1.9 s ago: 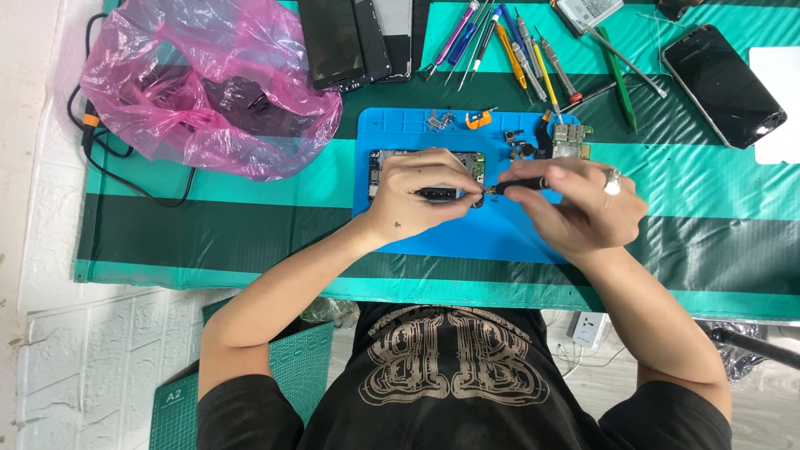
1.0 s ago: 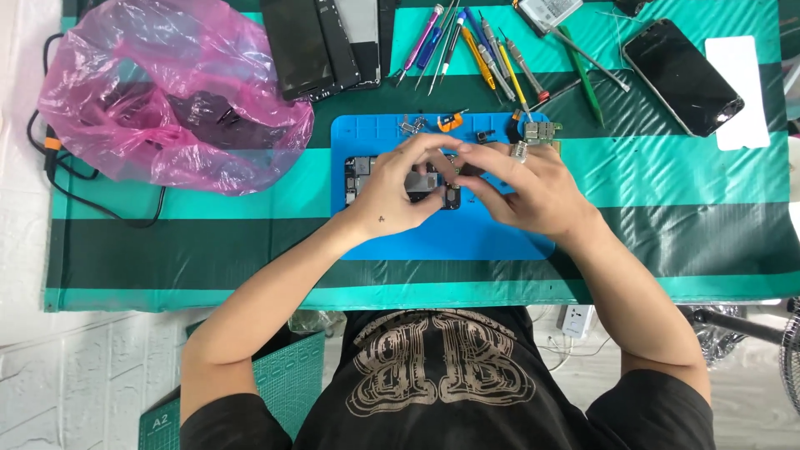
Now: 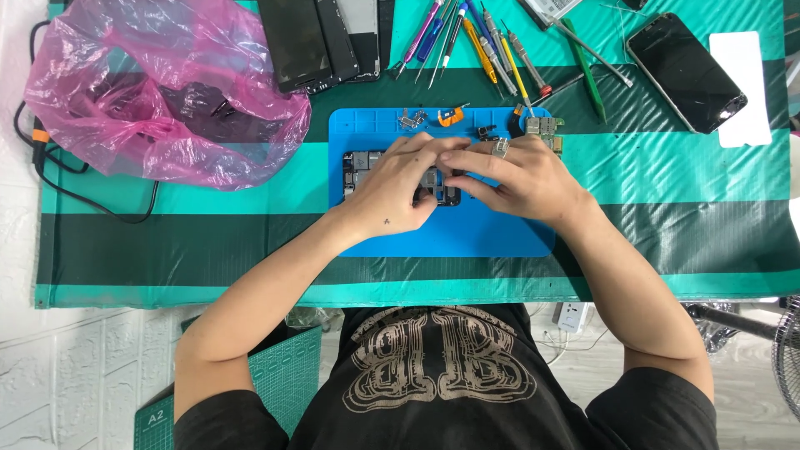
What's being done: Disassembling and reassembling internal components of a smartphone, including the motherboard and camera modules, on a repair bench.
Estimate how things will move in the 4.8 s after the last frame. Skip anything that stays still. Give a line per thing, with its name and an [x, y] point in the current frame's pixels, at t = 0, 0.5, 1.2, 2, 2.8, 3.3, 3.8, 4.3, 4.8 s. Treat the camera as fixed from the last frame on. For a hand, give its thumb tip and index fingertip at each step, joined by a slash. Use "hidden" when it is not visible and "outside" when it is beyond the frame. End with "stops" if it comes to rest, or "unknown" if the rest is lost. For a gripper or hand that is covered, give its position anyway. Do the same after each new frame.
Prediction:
left hand: [427, 190]/[468, 138] [428, 187]/[465, 145] [431, 187]/[461, 145] [435, 185]/[469, 145] [434, 182]/[464, 151] [433, 179]/[464, 153] [435, 181]/[447, 175] [439, 179]/[454, 168] [434, 180]/[455, 173]
right hand: [450, 180]/[436, 156] [449, 181]/[438, 155] [448, 178]/[437, 157] [447, 180]/[442, 159] [451, 182]/[443, 156] [460, 174]/[446, 161] [461, 176]/[443, 170] [465, 183]/[441, 174] [459, 169]/[446, 159]

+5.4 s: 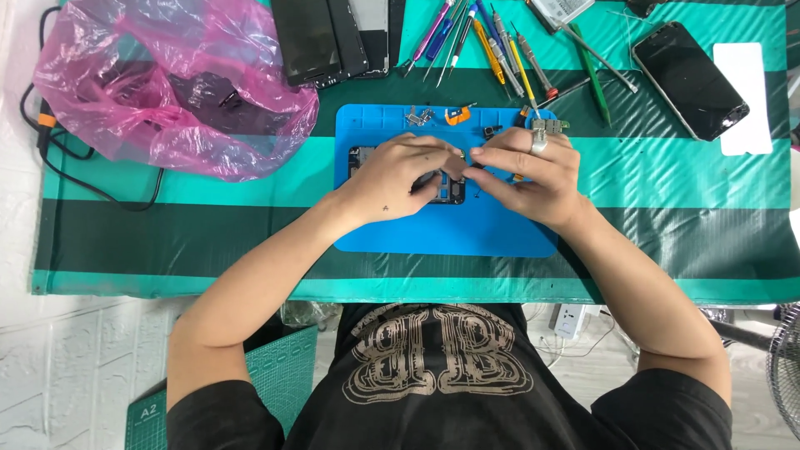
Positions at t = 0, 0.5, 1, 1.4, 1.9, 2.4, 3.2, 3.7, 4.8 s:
left hand: [443, 173]/[453, 168] [441, 176]/[456, 170] [442, 176]/[459, 170] [442, 174]/[456, 174] [467, 179]/[460, 169] [458, 178]/[457, 173] [458, 175]/[459, 174] [457, 174]/[459, 171] [357, 114]/[357, 113]
right hand: [468, 167]/[467, 152] [465, 172]/[463, 155] [459, 177]/[457, 157] [457, 178]/[453, 158] [465, 168]/[475, 151] [471, 164]/[463, 144] [458, 170]/[458, 158] [460, 166]/[456, 150] [469, 160]/[469, 130]

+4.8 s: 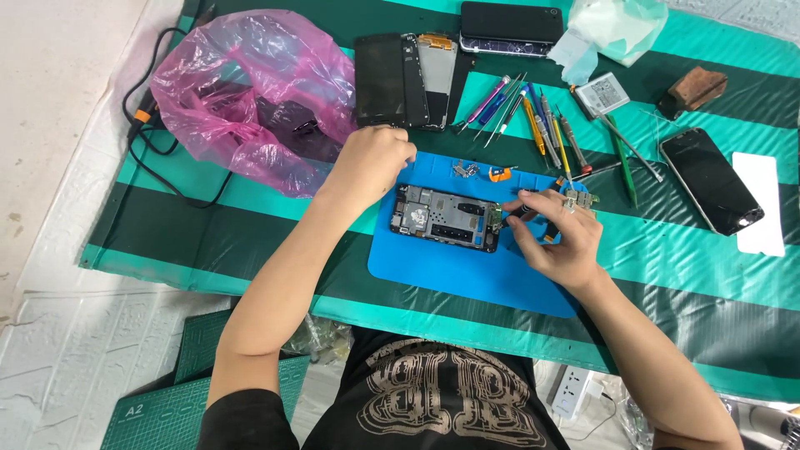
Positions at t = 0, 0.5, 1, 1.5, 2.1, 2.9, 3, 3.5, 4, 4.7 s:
black precision screwdriver: [519, 212] [520, 211] [567, 196] [576, 194] [562, 198] [558, 213] [553, 221] [542, 225] [562, 219] [542, 237]
left hand: [409, 160]/[409, 159] [399, 159]/[409, 158] [494, 207]/[501, 208] [490, 204]/[497, 202] [493, 210]/[497, 210] [490, 207]/[492, 205] [491, 205]/[492, 204] [487, 205]/[493, 206] [489, 212]/[489, 210] [496, 212]/[496, 212]
right hand: [510, 215]/[517, 189] [506, 222]/[518, 187] [577, 199]/[630, 165] [591, 196]/[639, 170] [578, 199]/[617, 177] [567, 218]/[622, 212] [557, 232]/[607, 235] [547, 239]/[590, 234] [575, 223]/[619, 215] [548, 254]/[592, 253]

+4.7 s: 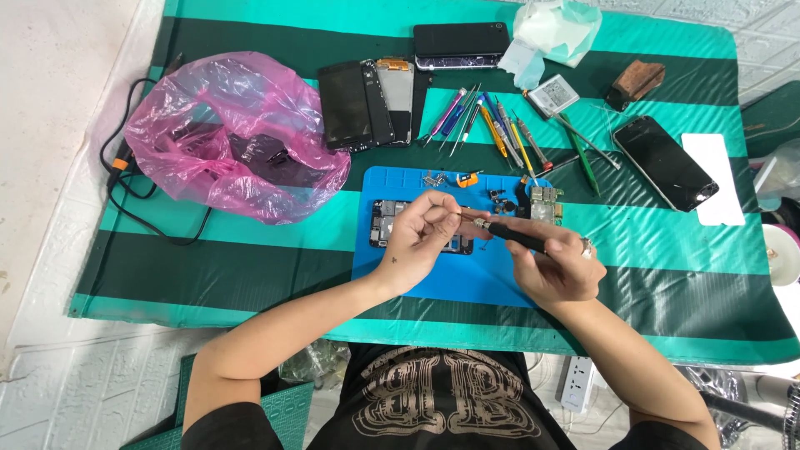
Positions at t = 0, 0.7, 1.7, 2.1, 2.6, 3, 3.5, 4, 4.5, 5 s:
black precision screwdriver: [508, 233] [524, 208] [514, 190] [513, 193] [511, 195] [516, 190] [502, 187] [511, 199] stops
left hand: [460, 214]/[462, 214] [462, 217]/[466, 214] [470, 226]/[464, 212] [473, 223]/[462, 212] [468, 218]/[463, 215] [472, 228]/[462, 207] [469, 255]/[461, 202] stops
right hand: [515, 247]/[553, 241] [502, 213]/[582, 174] [494, 197]/[544, 150] [493, 201]/[541, 156] [492, 203]/[536, 159] [497, 195]/[547, 151] [487, 194]/[517, 152] [492, 202]/[533, 162] [503, 198]/[544, 159] [495, 202]/[533, 164]

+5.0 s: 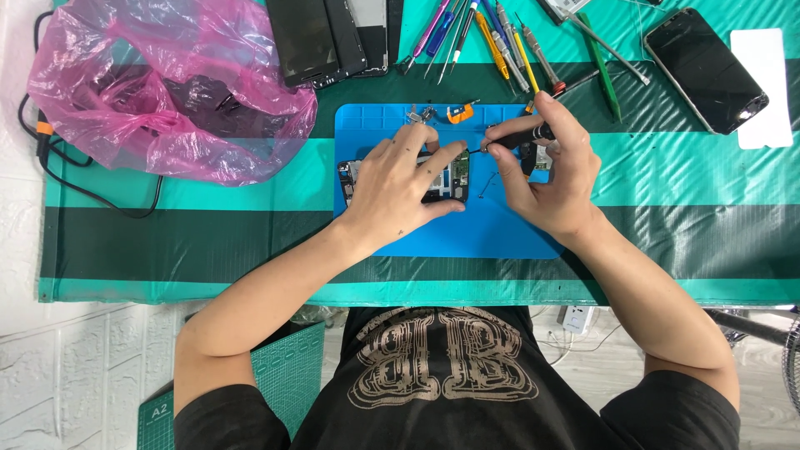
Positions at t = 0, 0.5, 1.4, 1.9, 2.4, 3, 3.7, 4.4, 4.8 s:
black precision screwdriver: [512, 140] [505, 142] [491, 143] [480, 139] [471, 147] [476, 140] [466, 149] [478, 137] [475, 138]
left hand: [462, 202]/[458, 149] [463, 201]/[458, 151] [461, 202]/[456, 149] [464, 217]/[455, 161] stops
right hand: [492, 143]/[542, 92] [486, 146]/[524, 98] [480, 148]/[499, 107] [469, 149]/[474, 99] [478, 144]/[465, 106] [470, 144]/[468, 111] [471, 148]/[452, 128] [461, 145]/[463, 110] [466, 140]/[457, 108]

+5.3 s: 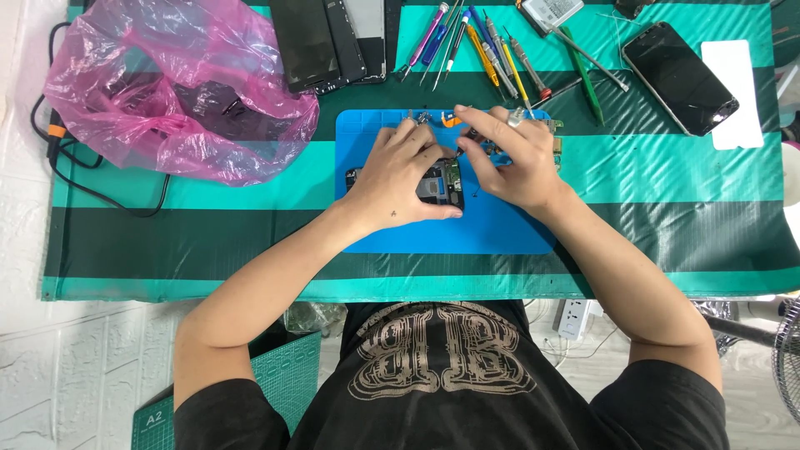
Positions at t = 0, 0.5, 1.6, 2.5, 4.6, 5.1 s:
black precision screwdriver: [469, 135] [468, 133] [467, 136] [467, 135] [466, 159] [466, 159]
left hand: [459, 213]/[446, 161] [453, 222]/[442, 169] [452, 218]/[445, 172] [439, 219]/[445, 172] unknown

